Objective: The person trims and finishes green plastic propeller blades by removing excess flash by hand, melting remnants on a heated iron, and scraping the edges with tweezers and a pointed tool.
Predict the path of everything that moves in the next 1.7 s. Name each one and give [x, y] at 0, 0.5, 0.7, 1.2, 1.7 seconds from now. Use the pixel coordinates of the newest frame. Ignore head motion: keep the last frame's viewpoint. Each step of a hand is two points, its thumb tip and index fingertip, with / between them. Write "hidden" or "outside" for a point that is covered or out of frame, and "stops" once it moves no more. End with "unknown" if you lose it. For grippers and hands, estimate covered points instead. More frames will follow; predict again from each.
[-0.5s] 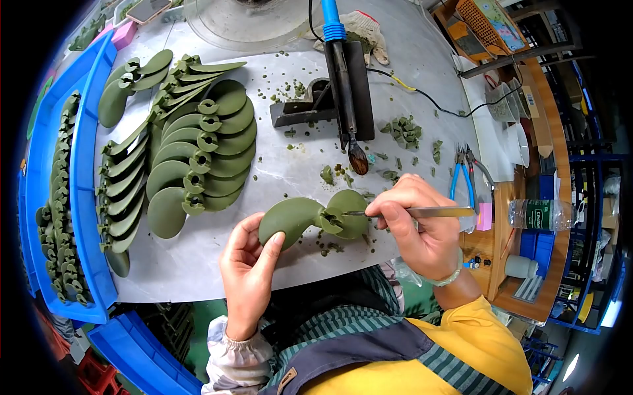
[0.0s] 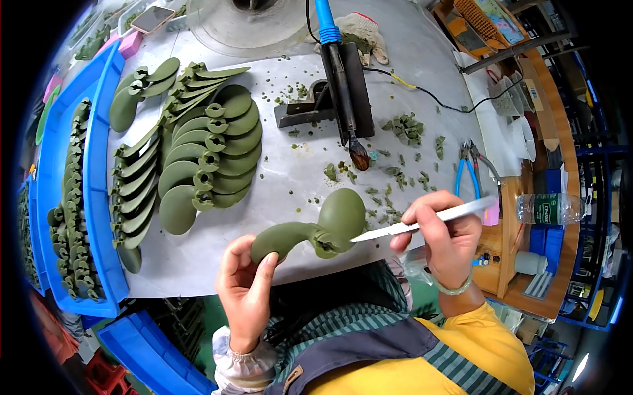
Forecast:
green plastic propeller: [316, 233] [300, 247] [300, 251] [191, 223] [136, 102]
metal tweezers: [423, 222] [370, 280] [377, 277] [395, 274] [407, 273]
left hand: [272, 257]/[258, 237] [252, 271]/[231, 251] [251, 277]/[227, 256] [151, 266]/[130, 248] [110, 126]/[111, 119]
right hand: [419, 210]/[409, 217] [362, 287]/[358, 274] [364, 285]/[363, 273] [389, 279]/[385, 267] [403, 275]/[399, 264]

